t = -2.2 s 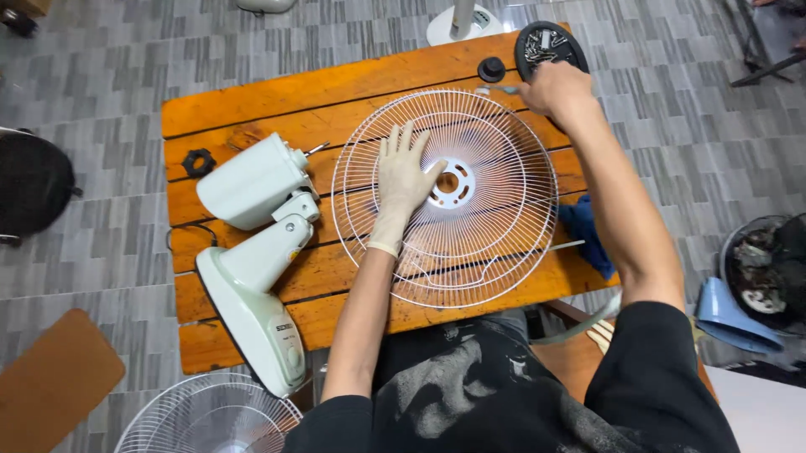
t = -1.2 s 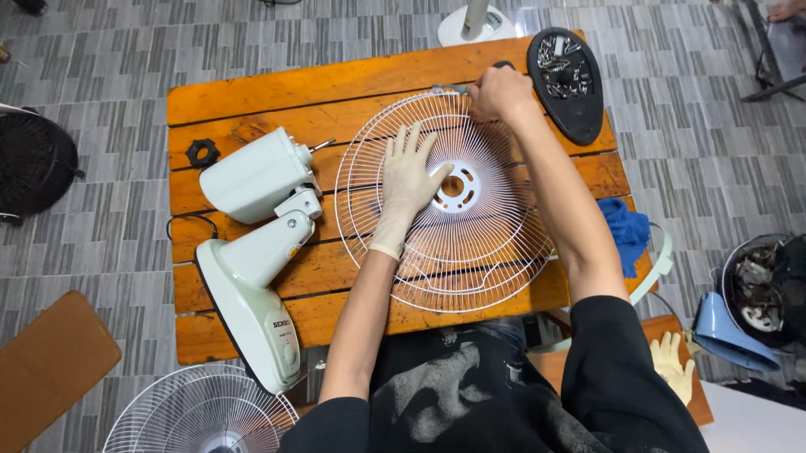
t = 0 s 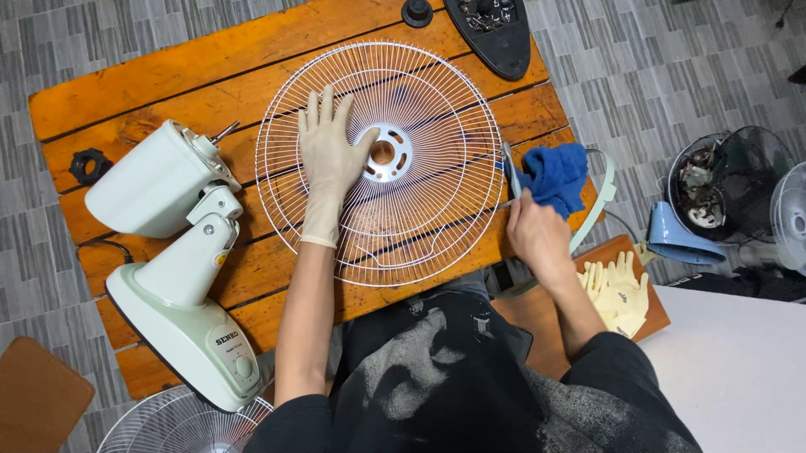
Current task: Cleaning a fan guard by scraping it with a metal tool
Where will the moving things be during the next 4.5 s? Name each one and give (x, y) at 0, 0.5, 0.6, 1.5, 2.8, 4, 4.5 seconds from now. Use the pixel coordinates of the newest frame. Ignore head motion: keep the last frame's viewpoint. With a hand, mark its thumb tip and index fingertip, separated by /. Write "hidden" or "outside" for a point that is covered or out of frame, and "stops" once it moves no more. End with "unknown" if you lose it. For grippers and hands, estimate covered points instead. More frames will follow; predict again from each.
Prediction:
gray-blue toothbrush: (513, 175) (510, 173) (508, 163) (446, 57) (417, 54) (454, 55) (324, 38)
right hand: (509, 205)/(513, 200) (506, 201)/(511, 200) (507, 190)/(511, 191) (448, 58)/(484, 77) (422, 78)/(434, 82) (456, 55)/(484, 76) (322, 32)/(359, 31)

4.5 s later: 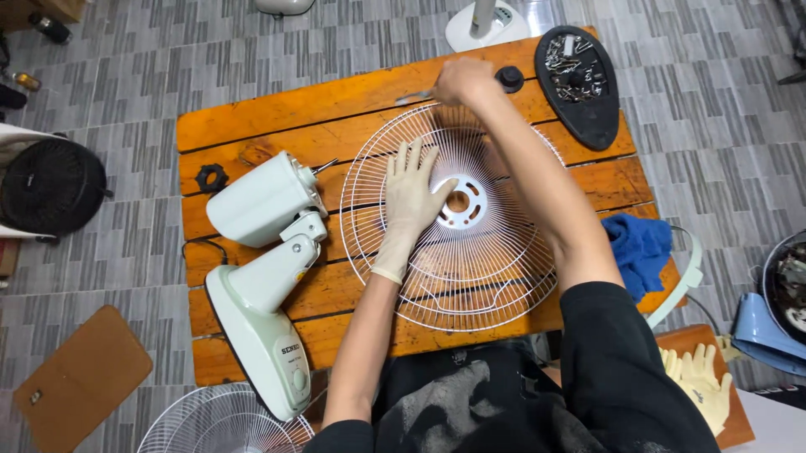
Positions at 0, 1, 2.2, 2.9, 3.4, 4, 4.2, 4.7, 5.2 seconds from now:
white wire fan guard with slotted hub: (457, 201) (454, 201) (444, 189) (441, 190) (439, 188) (439, 188) (441, 184) stops
gray-blue toothbrush: (422, 96) (592, 232) (573, 251) (514, 121) (562, 237) (557, 237) (547, 250) (562, 214) (558, 237)
left hand: (458, 180)/(436, 146) (454, 183)/(436, 148) (495, 263)/(474, 227) (493, 261)/(473, 228) (493, 260)/(473, 227) (504, 280)/(490, 236) (506, 269)/(494, 229) (502, 265)/(493, 229) (496, 267)/(484, 231)
right hand: (421, 91)/(453, 92) (599, 261)/(593, 256) (570, 283)/(571, 267) (507, 136)/(509, 128) (559, 267)/(559, 257) (551, 265)/(553, 253) (530, 290)/(534, 273) (555, 244)/(560, 227) (546, 264)/(551, 252)

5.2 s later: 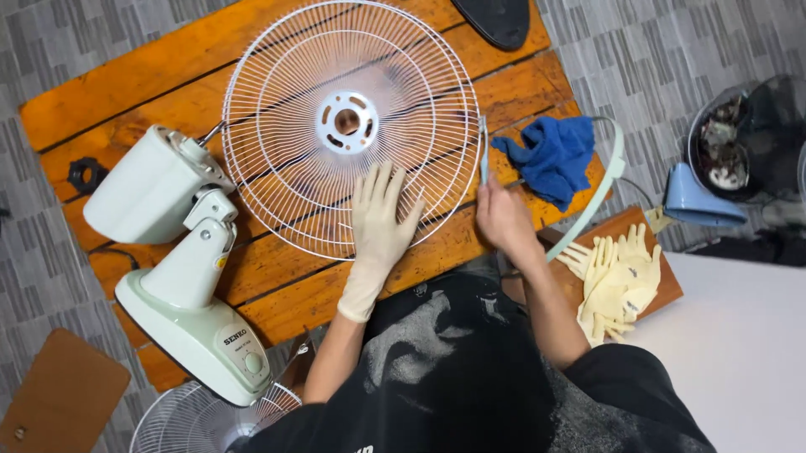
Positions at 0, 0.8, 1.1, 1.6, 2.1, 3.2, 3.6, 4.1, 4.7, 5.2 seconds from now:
white wire fan guard with slotted hub: (346, 122) (337, 102) (337, 100) (337, 100) (328, 98) stops
gray-blue toothbrush: (484, 156) (469, 173) (467, 136) (463, 179) (464, 129) (490, 167) (452, 190) (457, 162) (457, 153) (507, 111)
left hand: (426, 202)/(405, 168) (405, 207)/(369, 175) (401, 205)/(377, 183) (398, 206)/(385, 195) (390, 203)/(383, 203) (389, 203)/(383, 203) stops
right hand: (475, 187)/(481, 173) (461, 215)/(460, 199) (460, 175)/(465, 153) (452, 216)/(463, 187) (459, 157)/(463, 140) (522, 164)/(516, 164) (461, 176)/(465, 168) (488, 126)/(487, 125) (481, 112)/(481, 111) (534, 76)/(536, 75)

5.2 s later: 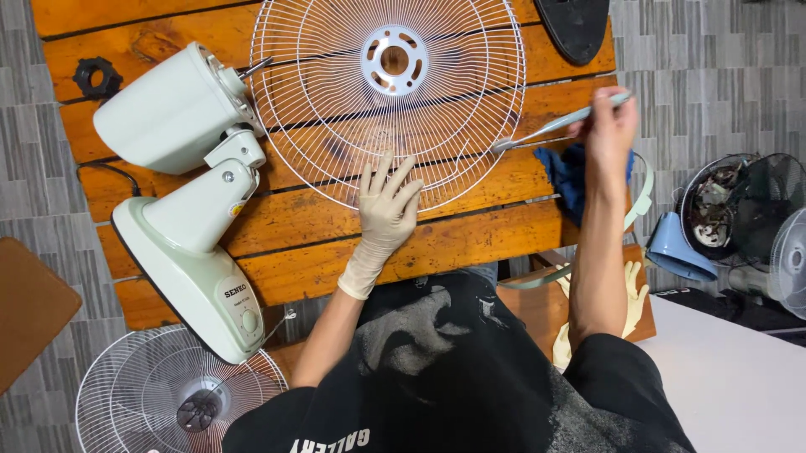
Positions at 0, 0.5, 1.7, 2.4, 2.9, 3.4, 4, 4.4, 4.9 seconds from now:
gray-blue toothbrush: (558, 123) (585, 76) (513, 137) (531, 108) (512, 135) (574, 79) (488, 162) (583, 81) (514, 139)
left hand: (421, 186)/(423, 185) (418, 188)/(424, 185) (418, 187)/(424, 186) (419, 186)/(425, 185) (419, 186)/(423, 185) (419, 187)/(423, 184) (416, 186)/(422, 184) (417, 188)/(423, 185) (402, 191)/(410, 177)
right hand: (597, 95)/(598, 95) (633, 41)/(649, 26) (536, 99)/(550, 82) (551, 63)/(564, 45) (532, 94)/(545, 75) (606, 38)/(622, 19) (505, 125)/(521, 110) (623, 45)/(642, 30) (531, 100)/(546, 80)

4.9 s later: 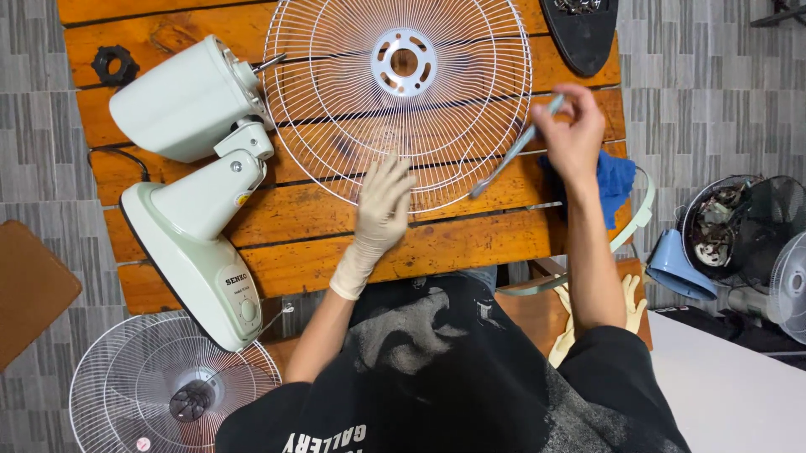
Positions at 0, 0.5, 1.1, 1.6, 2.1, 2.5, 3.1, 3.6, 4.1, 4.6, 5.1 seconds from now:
white wire fan guard with slotted hub: (404, 63) (401, 62) (399, 63) (402, 63) (404, 60) (404, 60) (416, 63) (418, 68) stops
gray-blue toothbrush: (518, 146) (502, 189) (426, 200) (384, 195) (439, 213) (389, 198) (452, 214) (394, 212) (389, 202) (423, 225) (381, 218)
left hand: (405, 191)/(414, 177) (358, 163)/(363, 141) (346, 176)/(355, 152) (321, 191)/(312, 158) (324, 189)/(313, 157) (330, 192)/(304, 155) (337, 187)/(309, 156) (343, 192)/(314, 161) (343, 191)/(312, 161) (345, 192)/(316, 161) (343, 192)/(320, 163)
right hand: (536, 109)/(552, 90) (529, 173)/(552, 181) (450, 204)/(474, 209) (408, 205)/(414, 206) (462, 220)/(469, 222) (404, 217)/(421, 217) (463, 231)/(472, 227) (406, 233)/(417, 233) (396, 237)/(413, 244) (431, 248)/(443, 246) (396, 244)/(410, 243)

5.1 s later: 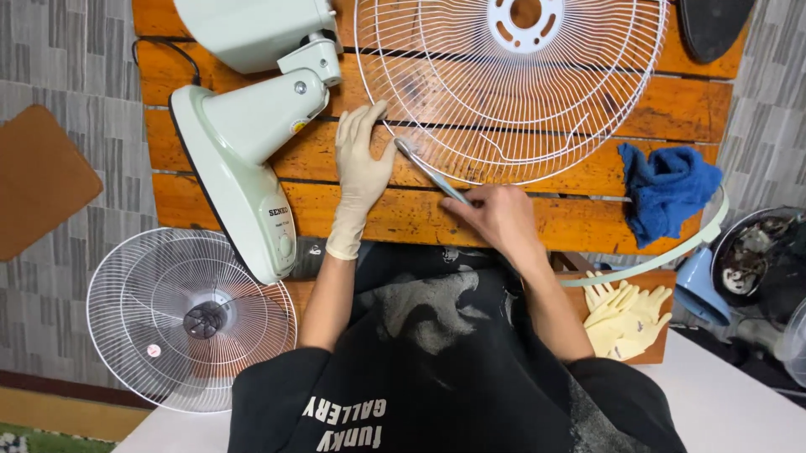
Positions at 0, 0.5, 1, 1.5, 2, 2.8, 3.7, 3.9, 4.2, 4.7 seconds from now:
white wire fan guard with slotted hub: (525, 15) (522, 20) (523, 19) (520, 10) (520, 10) (520, 10) (529, 11) (525, 11) (525, 8) (529, 45)
gray-blue toothbrush: (436, 177) (535, 211) (501, 198) (436, 183) (418, 164) (498, 170) (639, 117) (669, 114) (671, 105) (703, 103)
left hand: (399, 141)/(384, 104) (399, 140)/(382, 105) (398, 140)/(382, 104) (364, 128)/(358, 106) (368, 132)/(370, 147) (369, 131)/(370, 152) (395, 99)/(357, 68) (407, 65)/(355, 35) (416, 48)/(371, 15) (396, 59)/(376, 72)
right hand: (447, 208)/(460, 210) (549, 228)/(567, 229) (513, 211)/(538, 208) (451, 210)/(465, 205) (437, 190)/(449, 182) (507, 198)/(520, 192) (598, 141)/(599, 152) (598, 118)/(629, 116) (584, 111)/(623, 103) (623, 110)/(646, 112)

